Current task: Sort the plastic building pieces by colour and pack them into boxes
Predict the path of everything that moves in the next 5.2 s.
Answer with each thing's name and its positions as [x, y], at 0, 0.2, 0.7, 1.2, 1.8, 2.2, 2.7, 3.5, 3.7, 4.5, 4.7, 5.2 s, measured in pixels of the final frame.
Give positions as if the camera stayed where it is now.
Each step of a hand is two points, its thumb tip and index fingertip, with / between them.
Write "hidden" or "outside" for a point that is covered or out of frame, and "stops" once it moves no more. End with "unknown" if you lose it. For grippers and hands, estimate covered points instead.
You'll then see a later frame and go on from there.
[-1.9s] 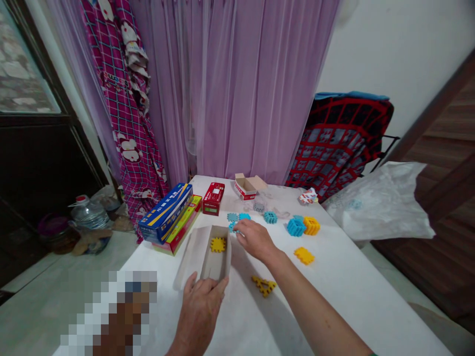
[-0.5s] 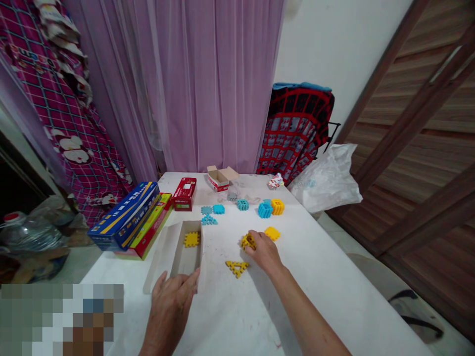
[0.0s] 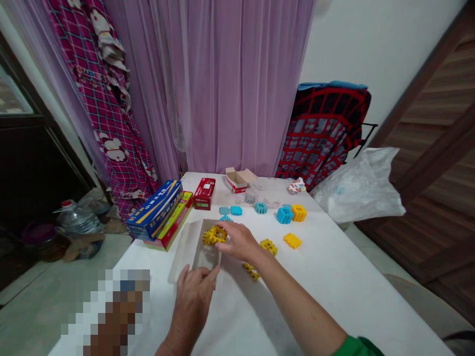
dark yellow square lattice piece: [215, 235] [211, 240] [208, 256] stops
dark yellow square lattice piece: [269, 246] [269, 246] [269, 246] [266, 246] [235, 241] [205, 267] [206, 273] stops
dark yellow square lattice piece: hidden hidden hidden hidden hidden [266, 248] [266, 248] [255, 239] [226, 230] [209, 236] stops
left hand: [208, 281]/[219, 266] [208, 281]/[219, 269] [208, 281]/[219, 268] [210, 282]/[217, 271] [205, 287]/[213, 284] stops
right hand: [219, 246]/[213, 227] [210, 253]/[205, 231] [272, 239]/[267, 235] [264, 250]/[267, 238] [236, 250]/[230, 231] [206, 272]/[202, 249] [279, 242]/[276, 238] [255, 246]/[254, 232] [227, 241]/[223, 222] [285, 235]/[279, 235] [274, 262]/[270, 252] [256, 275]/[249, 262]

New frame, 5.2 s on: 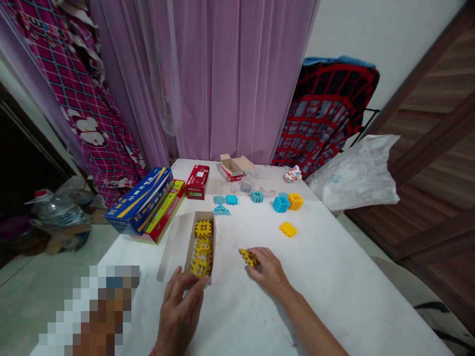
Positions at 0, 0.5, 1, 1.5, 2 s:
yellow triangular piece: [248, 257] [228, 240] [233, 225] [255, 234] [255, 234]
bright yellow solid square piece: [288, 229] [288, 229] [288, 229] [289, 227] [271, 224]
right hand: [251, 266]/[245, 253] [229, 251]/[225, 236] [232, 232]/[230, 222] [284, 227]/[289, 219] [268, 229]/[269, 218]

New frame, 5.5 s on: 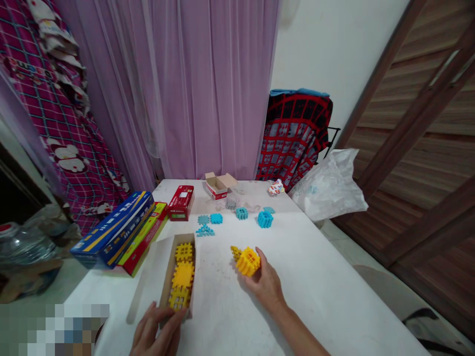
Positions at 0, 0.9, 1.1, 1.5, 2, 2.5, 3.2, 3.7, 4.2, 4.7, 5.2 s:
bright yellow square lattice piece: [250, 259] [224, 272] [221, 272] [223, 271] [182, 279] [176, 296] stops
bright yellow square lattice piece: [247, 263] [223, 277] [219, 276] [221, 277] [218, 280] [214, 284] [214, 284] [214, 284] [219, 279] [207, 259] [178, 269]
bright yellow square lattice piece: [244, 267] [222, 282] [219, 280] [220, 281] [219, 284] stops
right hand: [246, 274]/[255, 248] [224, 292]/[230, 257] [221, 287]/[221, 259] [225, 281]/[220, 260] [187, 294]/[180, 265] [215, 269]/[206, 265] [176, 292]/[177, 286] [183, 265]/[182, 270] [219, 293]/[220, 263] [211, 273]/[207, 246] [182, 280]/[175, 254]

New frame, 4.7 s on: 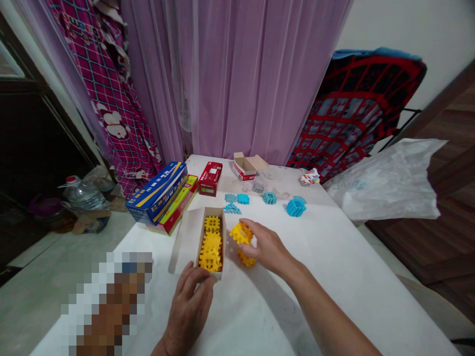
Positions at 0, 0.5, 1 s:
bright yellow square lattice piece: [240, 233] [212, 237] [211, 239]
right hand: [242, 246]/[238, 222] [214, 247]/[208, 223] [250, 248]/[248, 242]

